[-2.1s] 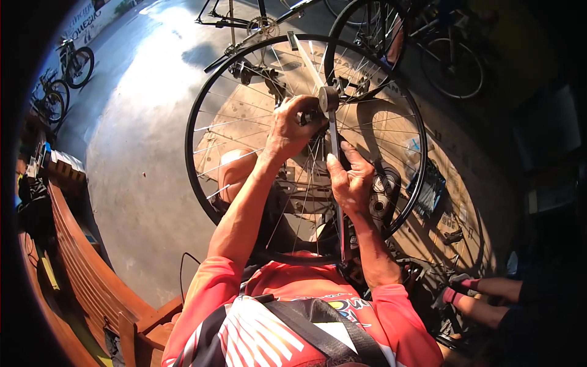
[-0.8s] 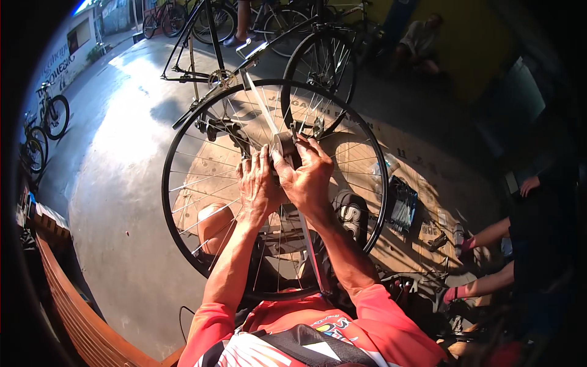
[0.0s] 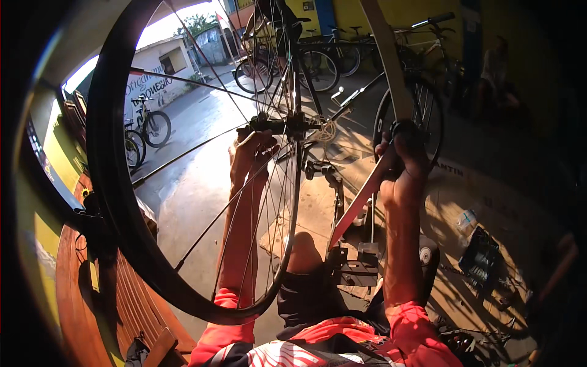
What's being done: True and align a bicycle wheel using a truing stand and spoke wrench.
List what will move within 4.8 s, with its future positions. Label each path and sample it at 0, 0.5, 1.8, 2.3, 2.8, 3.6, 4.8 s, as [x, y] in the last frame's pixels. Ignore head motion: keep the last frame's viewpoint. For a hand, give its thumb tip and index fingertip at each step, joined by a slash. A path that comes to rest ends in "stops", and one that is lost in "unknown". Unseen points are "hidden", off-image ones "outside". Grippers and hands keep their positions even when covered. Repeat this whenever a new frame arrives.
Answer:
black-rimmed spoked bicycle wheel without tire: [273, 126] [263, 136] [270, 135] [265, 134] stops
long metal wheel dishing gauge: [405, 134] [332, 130] [326, 130] [317, 127] [315, 126] [312, 121] [312, 120]
left hand: [264, 132]/[261, 124] [246, 143]/[248, 137] [254, 144]/[252, 140] [250, 143]/[248, 137] [252, 141]/[244, 137] [254, 141]/[252, 136] [255, 141]/[247, 132]
right hand: [401, 138]/[403, 123] [328, 132]/[330, 123] [322, 132]/[323, 122] [313, 129]/[313, 121] [308, 128]/[310, 120] [307, 121]/[306, 118] [308, 120]/[306, 116]

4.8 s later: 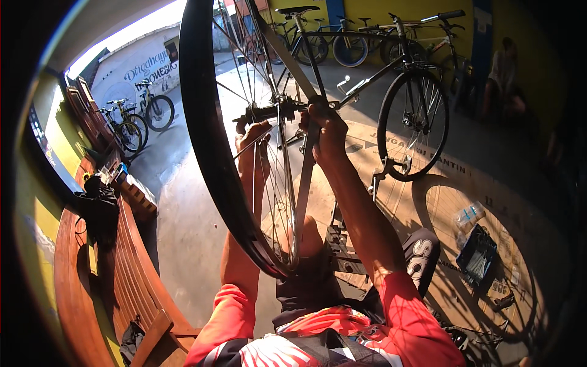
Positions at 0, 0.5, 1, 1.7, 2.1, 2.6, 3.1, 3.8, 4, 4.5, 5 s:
black-rimmed spoked bicycle wheel without tire: [271, 112] [268, 112] [270, 112] [270, 112] [270, 112] [292, 119] [288, 121] [352, 187] [359, 195] stops
long metal wheel dishing gauge: [317, 105] [316, 105] [317, 105] [314, 110] [320, 106] [338, 114] [356, 115] [495, 180] [406, 173] [363, 171] [367, 176]
left hand: [259, 122]/[252, 114] [257, 124]/[250, 117] [257, 123]/[251, 117] [262, 121]/[256, 110] [259, 123]/[251, 112] [284, 141]/[267, 121] [282, 132]/[261, 115] [356, 191]/[349, 164] [364, 204]/[356, 177] [367, 191]/[357, 174] [362, 191]/[362, 179]
right hand: [314, 104]/[312, 100] [311, 105]/[309, 101] [314, 104]/[310, 100] [313, 104]/[311, 101] [319, 107]/[313, 99] [340, 116]/[335, 110] [361, 117]/[356, 112] [487, 183]/[501, 165] [401, 176]/[411, 159] [359, 173]/[365, 159] [362, 179]/[370, 166]

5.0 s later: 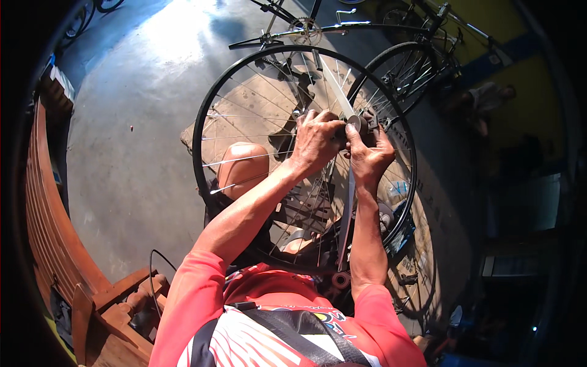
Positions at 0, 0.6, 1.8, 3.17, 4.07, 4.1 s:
black-rimmed spoked bicycle wheel without tire: [328, 139] [329, 140] [328, 140] [329, 141] [365, 128] [371, 124]
left hand: [339, 137]/[343, 123] [340, 133]/[345, 122] [342, 134]/[341, 119] [322, 155]/[331, 108] [320, 160]/[312, 75] [306, 157]/[291, 62]
right hand: [350, 126]/[362, 115] [350, 127]/[360, 118] [348, 146]/[352, 145] [345, 326]/[347, 331] [375, 157]/[388, 141] [383, 155]/[394, 140]

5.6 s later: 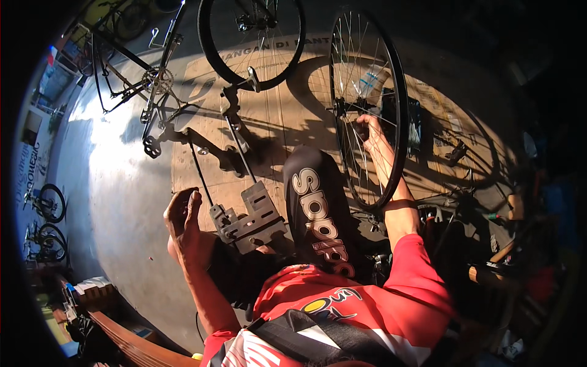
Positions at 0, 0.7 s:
left hand: [197, 192]/[196, 191] [163, 146]/[162, 143]
right hand: [369, 120]/[363, 120] [406, 105]/[409, 105]

